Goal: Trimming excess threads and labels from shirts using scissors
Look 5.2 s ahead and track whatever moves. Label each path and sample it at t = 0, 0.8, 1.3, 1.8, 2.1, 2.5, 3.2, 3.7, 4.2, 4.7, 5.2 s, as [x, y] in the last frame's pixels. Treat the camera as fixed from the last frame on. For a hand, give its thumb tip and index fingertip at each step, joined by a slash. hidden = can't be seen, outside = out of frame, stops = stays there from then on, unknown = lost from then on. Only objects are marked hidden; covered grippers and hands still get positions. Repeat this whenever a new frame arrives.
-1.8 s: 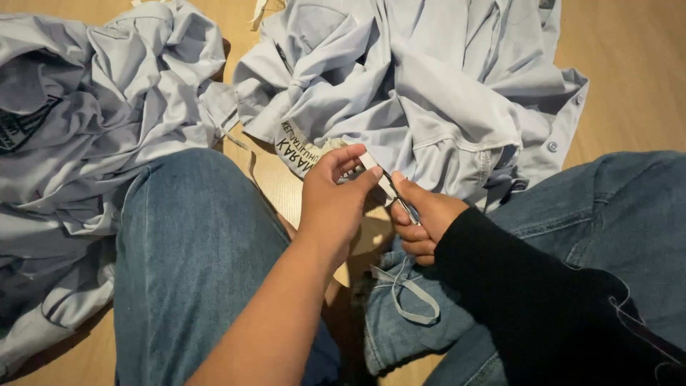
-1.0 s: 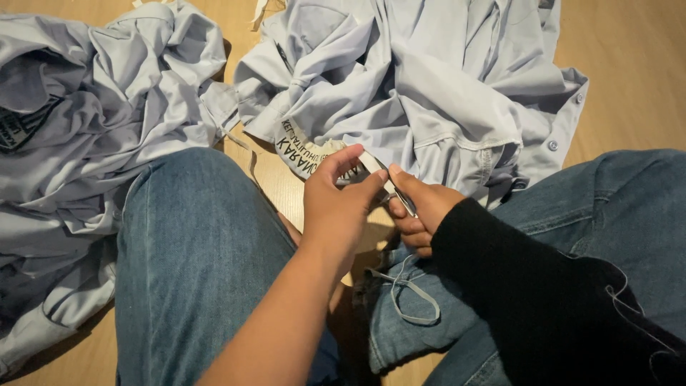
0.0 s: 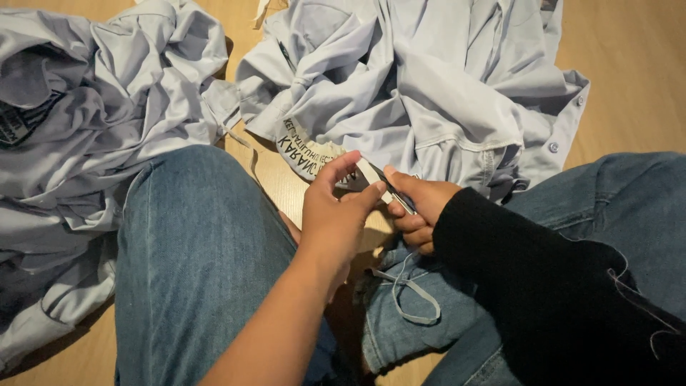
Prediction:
black thread snips: [396, 194] [399, 196] [402, 198] [403, 198] [399, 199] [400, 200] [399, 198] [415, 208] [416, 201] [407, 211] [386, 193]
white fabric backing strip: [372, 176] [375, 190] [376, 195] [378, 194] [377, 195] [375, 194] [376, 195] [371, 198] [366, 195] [365, 194] [355, 190]
left hand: [380, 186]/[355, 158] [365, 165]/[351, 160] [361, 171]/[353, 169] [354, 169]/[355, 171] [354, 172]/[356, 172] [356, 178]/[360, 176] [358, 177]/[360, 176] [352, 180]/[355, 178] [348, 166]/[349, 168] [341, 164]/[343, 163] [341, 166]/[339, 165]
right hand: [386, 167]/[395, 209] [395, 167]/[406, 209] [389, 171]/[403, 212] [390, 171]/[405, 211] [391, 172]/[404, 212] [390, 172]/[405, 212] [389, 174]/[406, 213] [412, 181]/[421, 229] [413, 173]/[421, 227] [399, 190]/[411, 243] [378, 167]/[375, 213]

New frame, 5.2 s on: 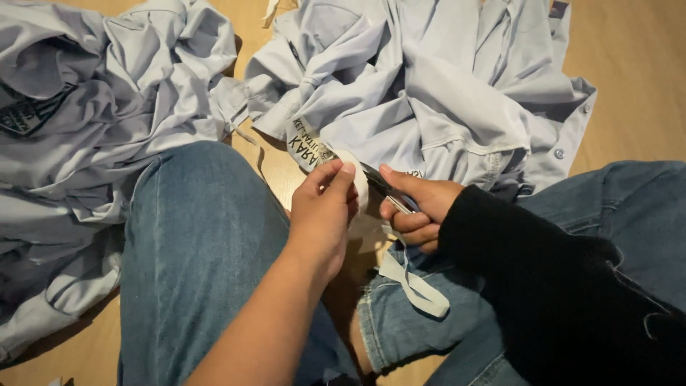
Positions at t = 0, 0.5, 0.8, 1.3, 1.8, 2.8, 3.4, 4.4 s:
black thread snips: [392, 193] [377, 195] [379, 203] [378, 201] [380, 203] [381, 202] [378, 200] [374, 196]
left hand: [349, 164]/[347, 164] [349, 176]/[348, 177] [346, 172]/[350, 176] [345, 175]/[350, 178] [346, 178]/[351, 180] [345, 174]/[342, 178] [349, 178]/[344, 182] [355, 180]/[347, 183]
right hand: [386, 167]/[381, 213] [369, 165]/[370, 212] [366, 172]/[372, 220] [366, 169]/[371, 215] [367, 170]/[377, 218] [365, 173]/[378, 222] [364, 168]/[375, 215] [362, 165]/[370, 213]

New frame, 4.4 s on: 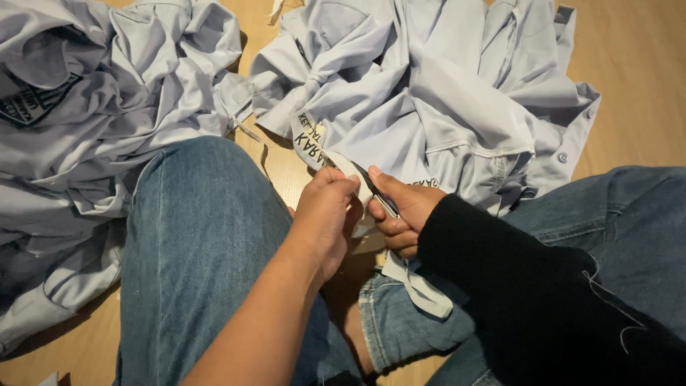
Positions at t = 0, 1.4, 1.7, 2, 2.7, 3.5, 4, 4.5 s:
black thread snips: [381, 196] [383, 195] [384, 197] [386, 198] [401, 166] [401, 201] [388, 193] [379, 195]
left hand: [363, 179]/[355, 182] [352, 176]/[353, 185] [352, 178]/[351, 186] [353, 177]/[352, 185] [374, 180]/[364, 177] [360, 165]/[360, 168] [358, 171]/[355, 176] [358, 176]/[356, 182]
right hand: [369, 165]/[376, 212] [370, 170]/[386, 217] [372, 173]/[386, 219] [373, 171]/[393, 219] [402, 139]/[397, 198] [396, 170]/[401, 233] [379, 159]/[384, 222] [371, 159]/[382, 218]

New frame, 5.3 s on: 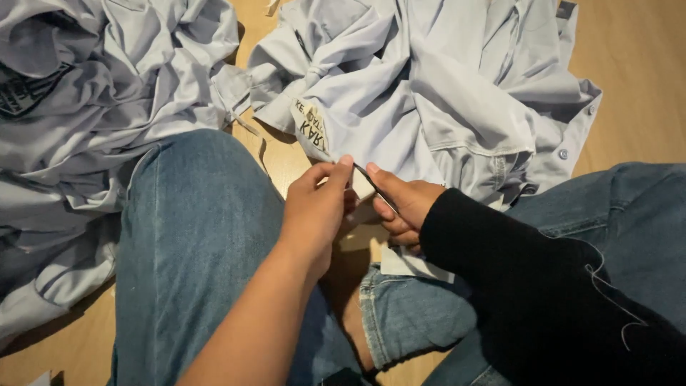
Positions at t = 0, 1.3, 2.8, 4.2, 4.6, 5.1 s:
left hand: [348, 160]/[354, 177] [360, 167]/[363, 176] [363, 168]/[359, 179] [349, 165]/[351, 177] [354, 167]/[353, 178] [356, 168]/[354, 181]
right hand: [366, 163]/[386, 216] [376, 161]/[394, 215] [380, 163]/[406, 219] [373, 152]/[394, 203] [368, 158]/[390, 208] [369, 160]/[393, 210]

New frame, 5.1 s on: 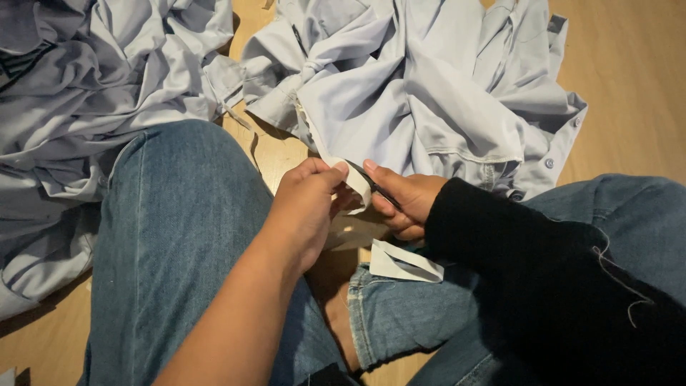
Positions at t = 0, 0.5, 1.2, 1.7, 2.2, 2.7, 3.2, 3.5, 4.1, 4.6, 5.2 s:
left hand: [349, 166]/[347, 179] [352, 167]/[344, 180] [356, 171]/[352, 180] [365, 175]/[357, 185] [348, 165]/[365, 169] [347, 163]/[366, 168] [355, 166]/[371, 171] [355, 172]/[368, 171] [347, 162]/[358, 179] [349, 162]/[361, 177] [355, 169]/[368, 182]
right hand: [362, 159]/[384, 210] [364, 160]/[389, 213] [380, 159]/[401, 213] [371, 148]/[391, 198] [371, 145]/[384, 197] [373, 141]/[388, 197] [379, 154]/[397, 204] [377, 153]/[395, 203] [369, 149]/[382, 202] [369, 151]/[384, 207] [371, 146]/[384, 202]

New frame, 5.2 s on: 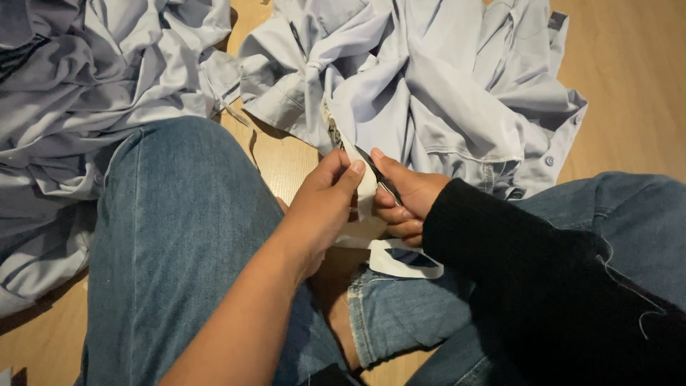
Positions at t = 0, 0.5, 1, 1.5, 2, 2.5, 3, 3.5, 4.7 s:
black thread snips: [382, 179] [379, 185] [373, 179] [373, 180] [368, 180] [363, 182] [360, 181] [356, 179] [354, 176]
white fabric backing strip: [366, 191] [363, 196] [355, 194] [355, 194] [355, 200] [351, 200] [350, 211] [344, 190] [342, 201]
left hand: [356, 167]/[369, 180] [347, 158]/[361, 176] [343, 162]/[358, 173] [344, 164]/[362, 175] [345, 157]/[356, 174] [341, 164]/[355, 178] [347, 153]/[352, 176] [339, 160]/[352, 174] [338, 158]/[350, 166]
right hand: [372, 144]/[385, 200] [369, 154]/[389, 210] [366, 144]/[371, 198] [368, 144]/[372, 200] [360, 146]/[368, 199] [358, 151]/[364, 203] [357, 148]/[360, 198] [355, 150]/[355, 196] [354, 147]/[355, 193]

